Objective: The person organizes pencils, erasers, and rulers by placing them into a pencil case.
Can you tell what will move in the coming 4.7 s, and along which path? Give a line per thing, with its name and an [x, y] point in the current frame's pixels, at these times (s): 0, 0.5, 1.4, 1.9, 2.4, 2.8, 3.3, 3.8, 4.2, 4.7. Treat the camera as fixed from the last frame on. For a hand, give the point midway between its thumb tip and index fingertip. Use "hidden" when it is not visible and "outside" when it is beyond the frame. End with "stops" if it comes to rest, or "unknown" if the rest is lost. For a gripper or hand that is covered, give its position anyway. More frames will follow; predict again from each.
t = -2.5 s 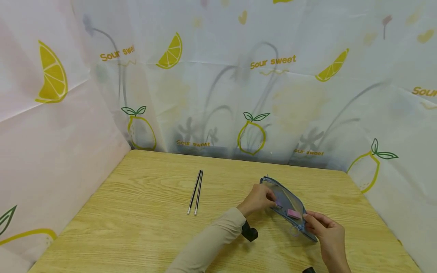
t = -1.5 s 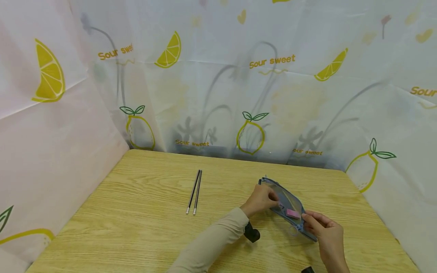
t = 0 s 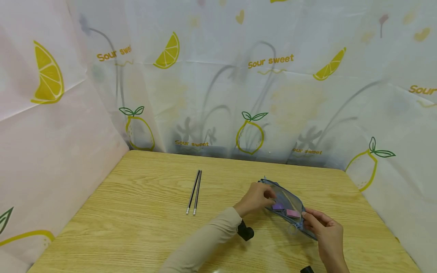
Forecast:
blue mesh pencil case: [287, 206] [286, 207] [283, 203] [277, 201] stops
left hand: [273, 202] [267, 200] [249, 196] [241, 198] [228, 196] [219, 191] [211, 186] [201, 187] [196, 189] [195, 194]

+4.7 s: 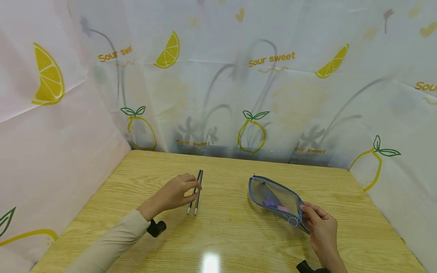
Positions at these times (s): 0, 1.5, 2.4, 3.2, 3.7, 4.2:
dark blue pencil: [194, 192] [195, 191] [191, 191] [181, 191] [176, 190] [176, 186]
left hand: [195, 193] [189, 200] [187, 202] [185, 203] [184, 199] [185, 195]

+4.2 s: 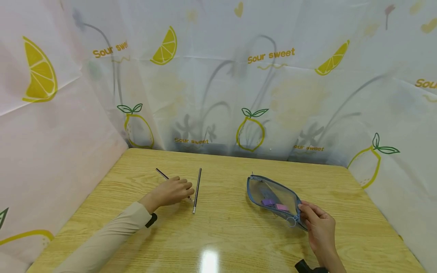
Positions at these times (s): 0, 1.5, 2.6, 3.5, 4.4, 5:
dark blue pencil: [174, 185] [184, 179] [190, 179] [204, 180] [217, 180] [223, 183]
left hand: [183, 194] [193, 189] [200, 189] [210, 190] [223, 190] [228, 192]

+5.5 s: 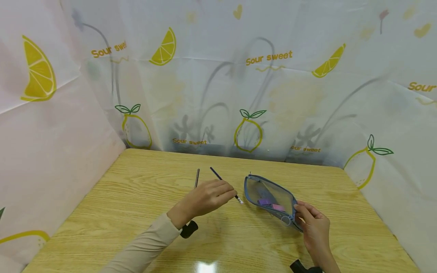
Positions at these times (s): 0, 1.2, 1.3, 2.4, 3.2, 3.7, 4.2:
dark blue pencil: [226, 185] [243, 191] [243, 191] [256, 197] [261, 198] stops
left hand: [231, 194] [244, 201] [245, 201] [257, 208] [262, 207] [264, 207] [266, 206]

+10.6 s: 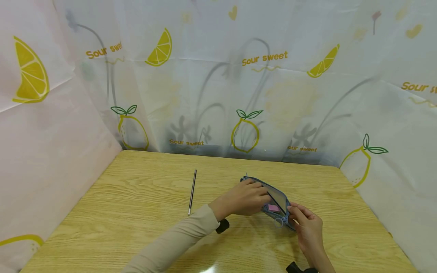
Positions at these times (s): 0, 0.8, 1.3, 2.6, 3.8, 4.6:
left hand: [262, 203] [259, 199] [257, 197] [237, 192] [223, 192] [213, 194]

